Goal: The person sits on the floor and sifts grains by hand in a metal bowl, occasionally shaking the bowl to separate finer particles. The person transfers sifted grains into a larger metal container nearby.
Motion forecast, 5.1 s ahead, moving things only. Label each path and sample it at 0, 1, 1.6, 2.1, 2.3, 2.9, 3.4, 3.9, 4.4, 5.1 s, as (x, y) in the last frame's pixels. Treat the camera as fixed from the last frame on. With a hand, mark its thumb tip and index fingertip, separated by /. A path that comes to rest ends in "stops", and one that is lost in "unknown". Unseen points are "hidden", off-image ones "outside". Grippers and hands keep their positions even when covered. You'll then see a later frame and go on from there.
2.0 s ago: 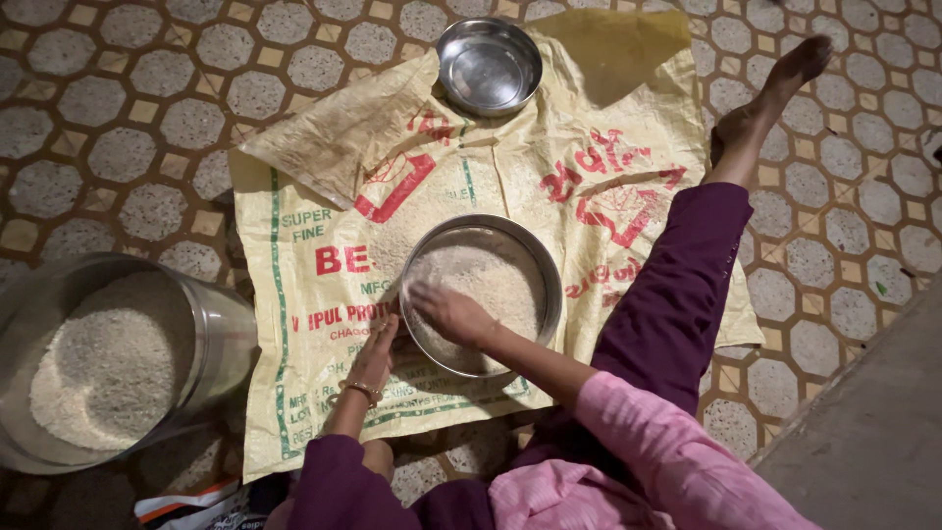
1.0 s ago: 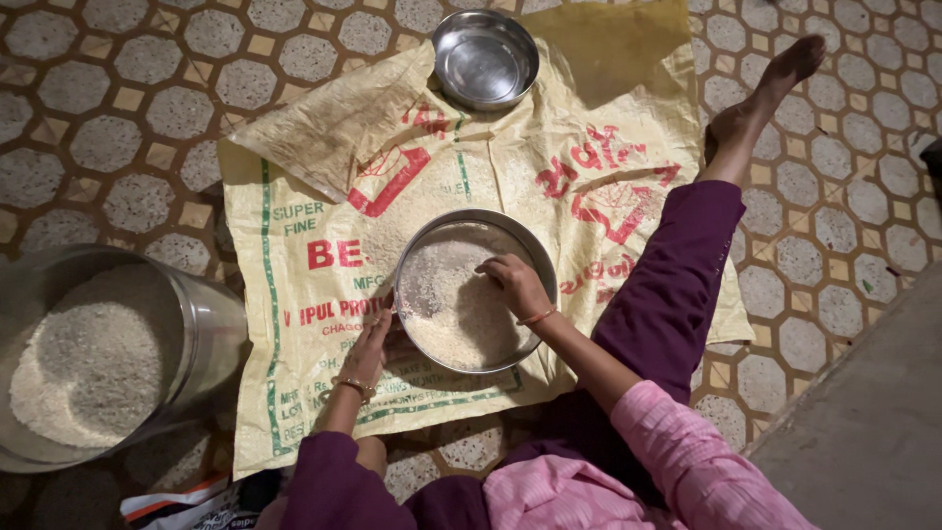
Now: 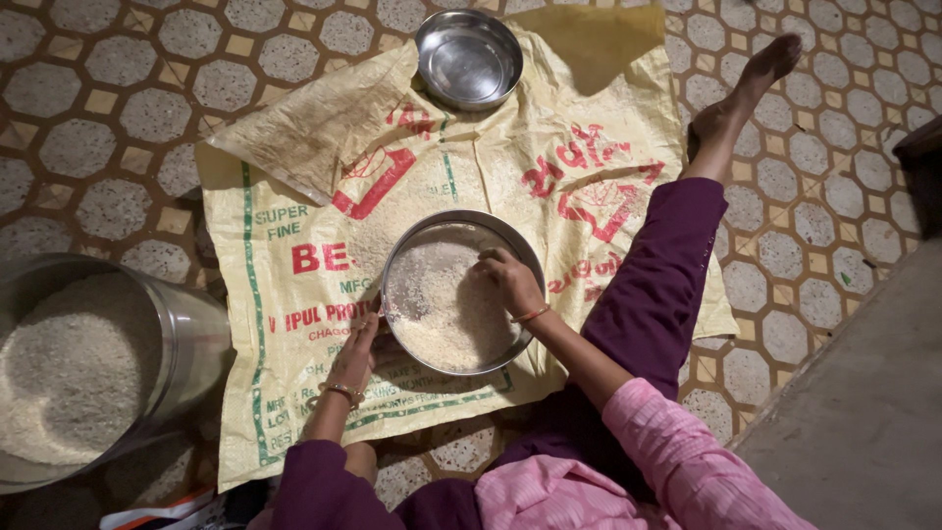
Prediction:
left hand: (369, 315)/(374, 322) (364, 316)/(366, 316) (364, 312)/(370, 312) (362, 313)/(366, 311) (362, 314)/(363, 311) (364, 323)/(359, 318) (368, 315)/(367, 319) (368, 315)/(370, 311) (362, 311)/(364, 318) (362, 318)/(357, 308)
right hand: (489, 272)/(476, 267) (483, 322)/(474, 320) (472, 247)/(460, 240) (486, 334)/(474, 335) (484, 292)/(475, 283) (439, 308)/(431, 302) (420, 352)/(404, 337) (494, 321)/(480, 322) (472, 316)/(456, 305) (407, 312)/(388, 291)

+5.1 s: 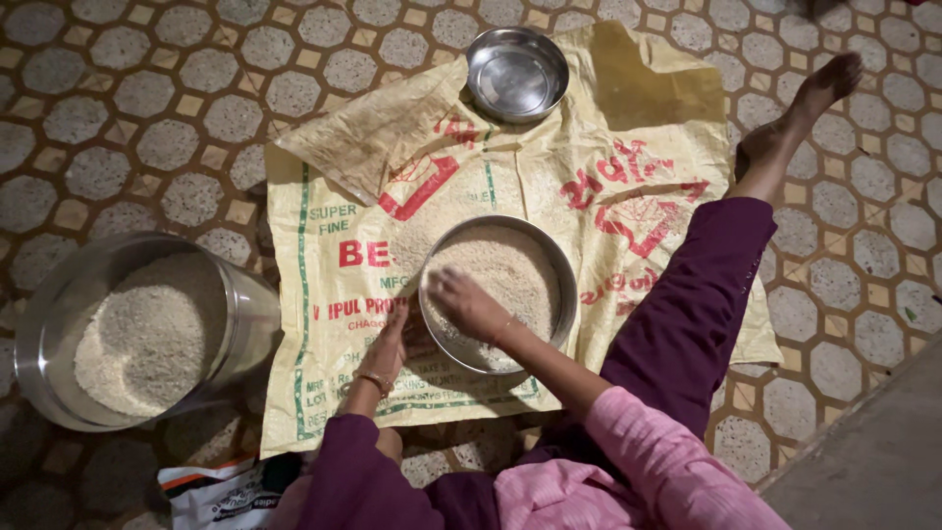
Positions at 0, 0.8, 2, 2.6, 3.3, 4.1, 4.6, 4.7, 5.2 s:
left hand: (401, 312)/(397, 304) (400, 306)/(395, 297) (397, 306)/(392, 298) (402, 305)/(395, 296) (400, 304)/(394, 299) (412, 315)/(409, 291) (411, 309)/(410, 297) (410, 309)/(409, 297) (425, 324)/(418, 297)
right hand: (444, 310)/(428, 288) (476, 329)/(452, 308) (473, 281)/(468, 247) (474, 317)/(463, 313) (549, 269)/(553, 247) (522, 238)/(521, 233) (479, 333)/(471, 314) (490, 303)/(487, 279) (450, 343)/(435, 329)

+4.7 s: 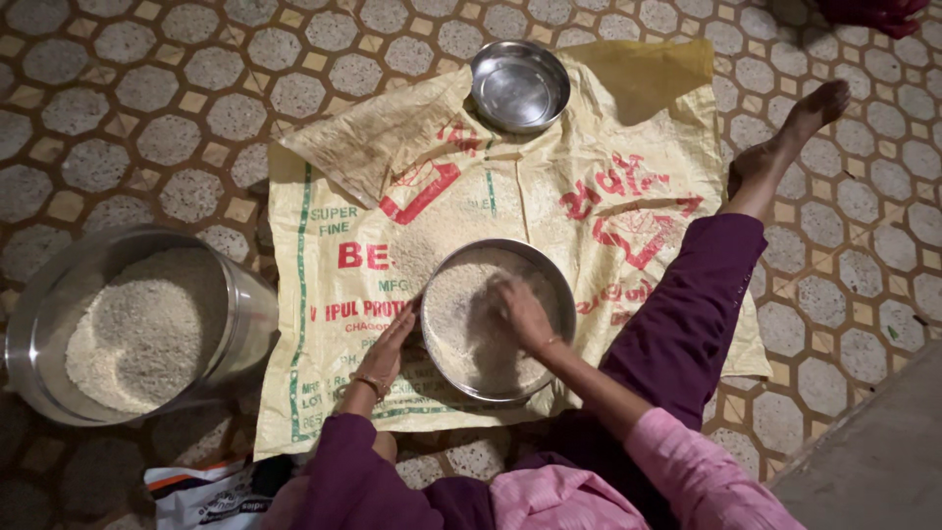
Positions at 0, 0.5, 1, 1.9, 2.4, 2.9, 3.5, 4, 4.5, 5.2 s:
left hand: (411, 315)/(409, 304) (426, 331)/(418, 304) stops
right hand: (489, 311)/(486, 288) (449, 351)/(435, 336) (517, 305)/(498, 287) (471, 297)/(476, 297) (501, 301)/(501, 295) (497, 315)/(489, 308) (489, 305)/(482, 297) (516, 304)/(515, 298) (644, 230)/(648, 221) (522, 304)/(500, 284)

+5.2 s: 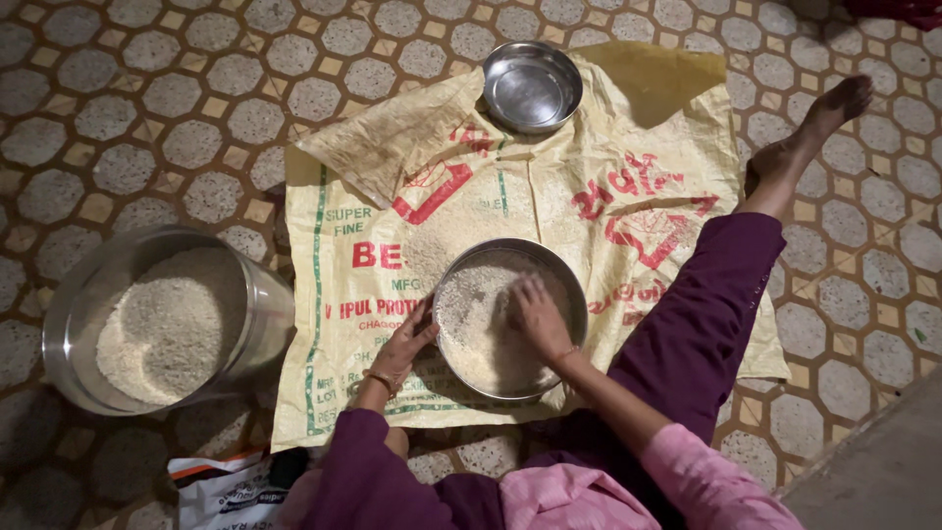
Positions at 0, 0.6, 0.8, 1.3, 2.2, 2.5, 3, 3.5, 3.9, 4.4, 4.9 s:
right hand: (535, 303)/(513, 282) (520, 301)/(507, 271) (503, 304)/(506, 268) (460, 295)/(470, 269) (490, 327)/(478, 312) (512, 317)/(501, 306) (548, 317)/(550, 303) (518, 341)/(503, 336) (487, 362)/(474, 358) (485, 287)/(479, 280) (474, 276)/(476, 276)

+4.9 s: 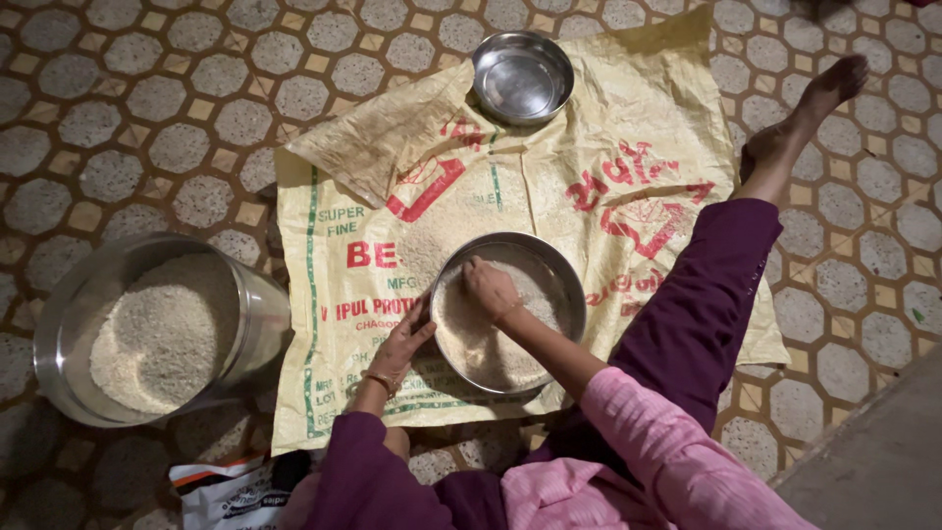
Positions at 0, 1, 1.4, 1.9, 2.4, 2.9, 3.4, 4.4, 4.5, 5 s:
right hand: (472, 270)/(474, 269) (594, 263)/(589, 264) (469, 366)/(462, 361) (532, 283)/(531, 270) (523, 369)/(522, 364) (504, 297)/(498, 284) (538, 352)/(543, 348) (486, 345)/(477, 324) (505, 326)/(504, 297) (477, 346)/(474, 324)

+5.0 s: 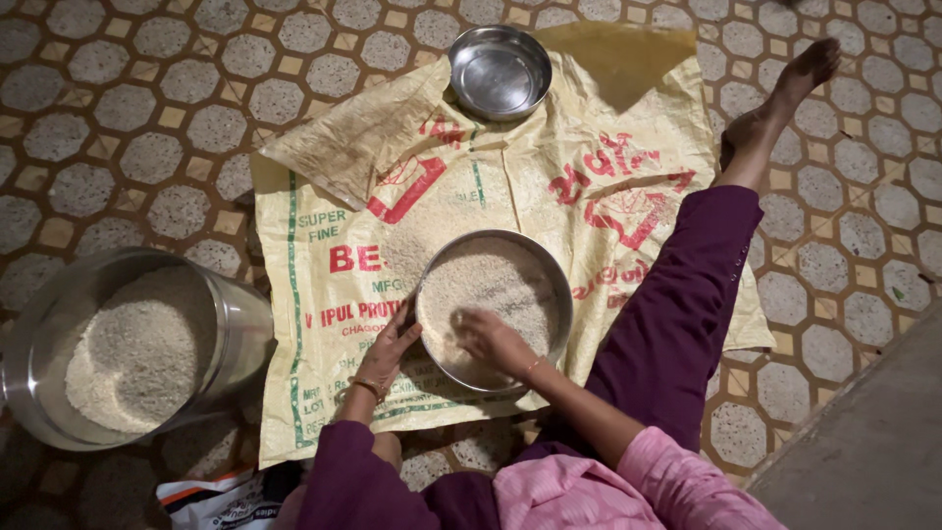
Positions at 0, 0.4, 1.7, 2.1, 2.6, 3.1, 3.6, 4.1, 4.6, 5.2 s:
right hand: (465, 343)/(461, 321) (485, 325)/(484, 291) (480, 309)/(489, 269) (487, 300)/(494, 269) (467, 291)/(492, 258) (454, 364)/(449, 356) (498, 316)/(489, 297) (469, 336)/(458, 316) (479, 320)/(465, 310) (483, 308)/(475, 298)

